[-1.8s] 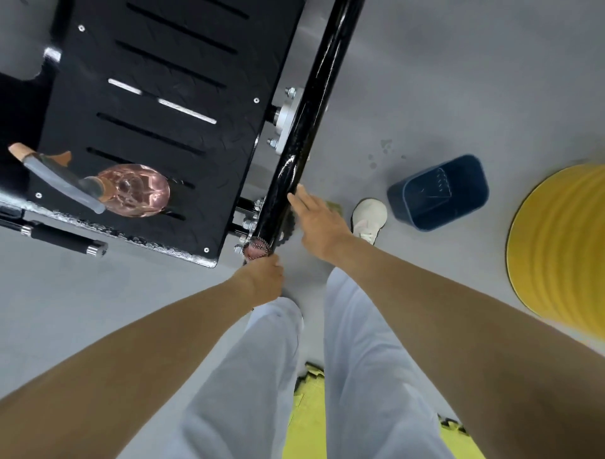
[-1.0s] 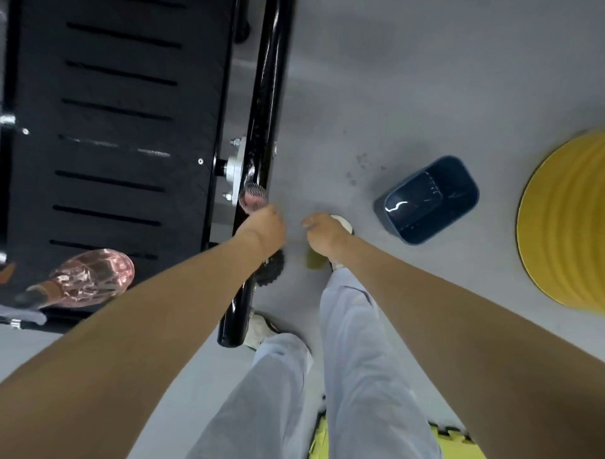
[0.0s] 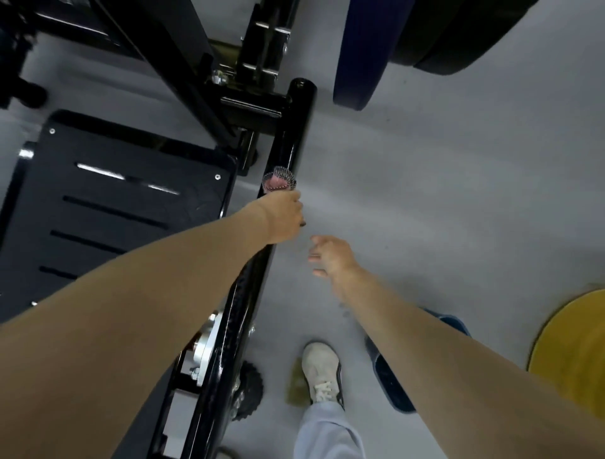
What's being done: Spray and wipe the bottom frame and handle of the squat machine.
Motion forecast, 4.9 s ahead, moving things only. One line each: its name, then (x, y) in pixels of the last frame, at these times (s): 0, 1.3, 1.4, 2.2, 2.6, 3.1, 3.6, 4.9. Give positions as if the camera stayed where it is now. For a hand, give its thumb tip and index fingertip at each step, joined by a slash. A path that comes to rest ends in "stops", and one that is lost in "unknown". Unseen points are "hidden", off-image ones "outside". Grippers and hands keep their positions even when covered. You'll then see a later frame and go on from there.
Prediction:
pink cleaning cloth: (278, 181) (264, 138) (260, 150) (185, 386) outside outside outside hidden
left hand: (272, 219)/(286, 216) (254, 171)/(259, 159) (262, 181)/(264, 163) (190, 434)/(191, 377) outside outside outside unknown
right hand: (317, 245)/(312, 244) (287, 242)/(293, 219) (294, 253)/(299, 233) (239, 406)/(239, 394) outside/(214, 443) outside outside unknown

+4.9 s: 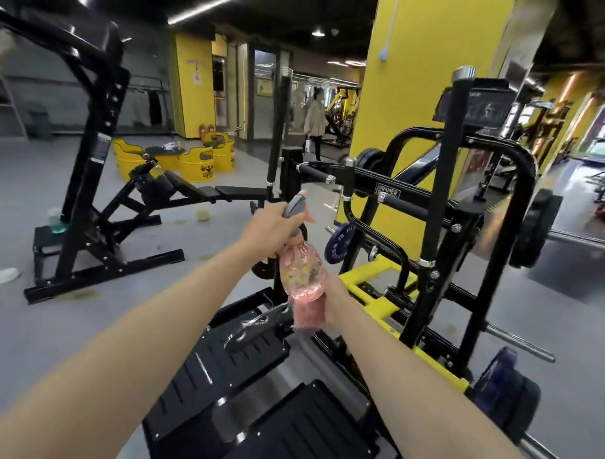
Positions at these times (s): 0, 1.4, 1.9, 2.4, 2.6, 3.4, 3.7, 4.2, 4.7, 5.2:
pink cleaning cloth: (309, 313) (51, 323) (63, 284) (127, 263) (154, 268) (181, 264) (191, 280) (215, 286) (218, 287) (209, 289)
pink spray bottle with grey trigger: (300, 260) (42, 274) (63, 243) (127, 231) (154, 234) (194, 247) (208, 272) (233, 283) (238, 286) (228, 286)
left hand: (304, 212)/(299, 222) (56, 255)/(69, 248) (76, 228)/(85, 221) (140, 219)/(151, 216) (164, 224)/(171, 223) (204, 241)/(210, 243) (219, 267)/(225, 270) (242, 278)/(254, 285) (247, 284)/(251, 286) (237, 285)/(242, 289)
right hand: (313, 271)/(304, 276) (67, 273)/(61, 281) (92, 249)/(73, 254) (132, 244)/(129, 251) (160, 249)/(165, 260) (188, 257)/(191, 264) (198, 274)/(208, 282) (227, 280)/(233, 289) (229, 282)/(236, 290) (222, 285)/(227, 293)

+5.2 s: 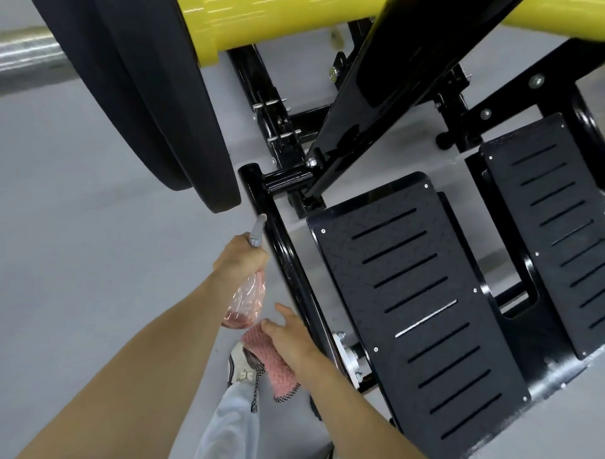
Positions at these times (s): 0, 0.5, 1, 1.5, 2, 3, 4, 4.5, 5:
pink cleaning cloth: (271, 362) (304, 452) outside outside outside outside (273, 232) (279, 201) (293, 177)
pink spray bottle with grey trigger: (246, 295) (260, 388) outside outside outside (448, 429) stops
left hand: (262, 265)/(265, 251) (285, 362)/(288, 349) outside/(339, 457) outside outside outside/(433, 431) (273, 235)/(264, 229) (288, 207)/(289, 201) (291, 183)/(282, 160)
right hand: (261, 318)/(272, 300) (297, 407)/(299, 380) outside outside outside outside (323, 328)/(325, 305) (298, 299)/(305, 272) (300, 291)/(304, 268)

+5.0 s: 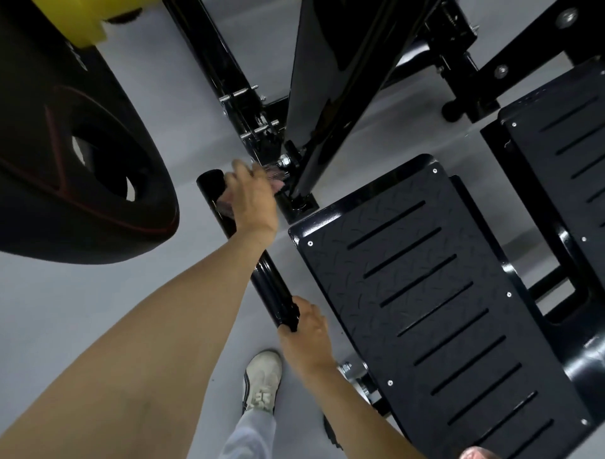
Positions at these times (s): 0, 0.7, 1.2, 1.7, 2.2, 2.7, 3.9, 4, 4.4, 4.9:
pink cleaning cloth: (265, 182) (233, 168) (262, 235) (302, 301) (302, 310) (243, 203) (367, 449) (349, 399) (363, 450) (377, 443)
left hand: (264, 189)/(249, 161) (228, 170)/(218, 165) (232, 251)/(257, 230) (306, 310)/(307, 297) (267, 319)/(302, 297) (234, 224)/(227, 194) (331, 432)/(378, 428) (315, 399)/(358, 385) outside/(394, 437) (361, 458)/(376, 430)
right hand: (286, 324)/(290, 292) (286, 318)/(289, 290) (300, 311)/(292, 301) (320, 342)/(320, 329) (326, 348)/(328, 335) (313, 338)/(319, 324) outside/(391, 448) outside outside outside

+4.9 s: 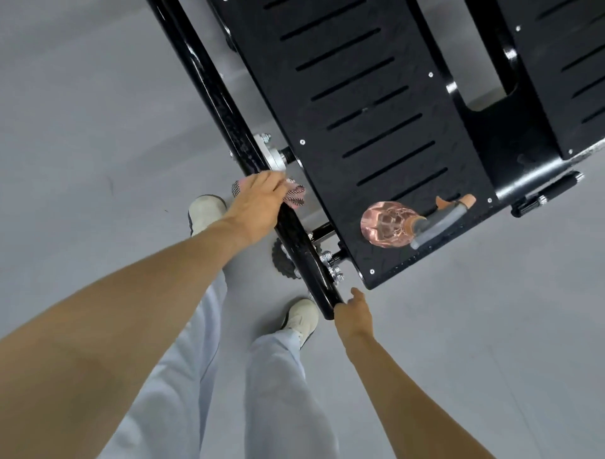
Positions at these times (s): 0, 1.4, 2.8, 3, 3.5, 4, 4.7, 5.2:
pink cleaning cloth: (286, 192) (323, 320) (234, 167) (195, 92) outside outside (187, 86) (246, 183)
left hand: (271, 202)/(286, 181) (322, 328)/(322, 322) (216, 154)/(223, 149) (177, 84)/(182, 76) outside outside (196, 89)/(197, 84) (256, 196)/(246, 181)
right hand: (344, 311)/(352, 286) (344, 280)/(341, 287) (245, 161)/(253, 134) (223, 133)/(235, 107) (219, 123)/(230, 102) (222, 137)/(222, 108) (240, 175)/(243, 130) (309, 281)/(316, 238)

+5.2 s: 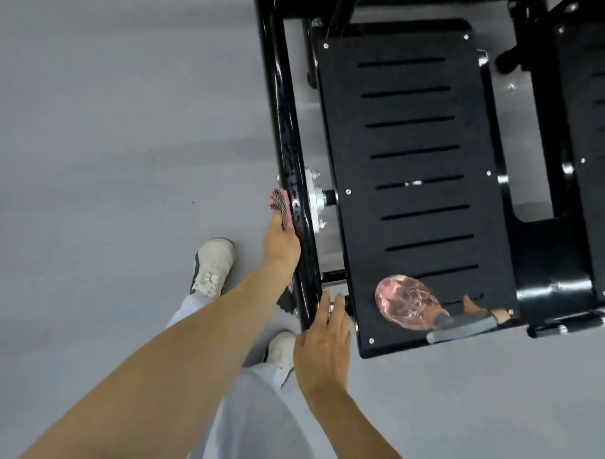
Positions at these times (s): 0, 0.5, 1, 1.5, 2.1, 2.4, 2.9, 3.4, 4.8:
pink cleaning cloth: (282, 208) (293, 311) (326, 376) (328, 367) (335, 362) (330, 348) (405, 431) (410, 432) outside
pink spray bottle with grey trigger: (414, 305) (414, 305) (414, 305) (414, 305) (414, 305) (414, 305) (414, 305) (407, 297) outside
left hand: (287, 225)/(282, 207) (296, 341)/(304, 334) (304, 357)/(311, 367) (298, 357)/(321, 351) (320, 336)/(333, 347) (322, 356)/(325, 346) (413, 449)/(420, 443) (454, 349)/(419, 292) outside
right hand: (308, 328)/(330, 287) (325, 396)/(324, 352) (350, 406)/(349, 367) (356, 417)/(355, 387) (358, 421)/(356, 393) (365, 429)/(360, 401) (408, 408)/(381, 409) (416, 418)/(411, 422) outside

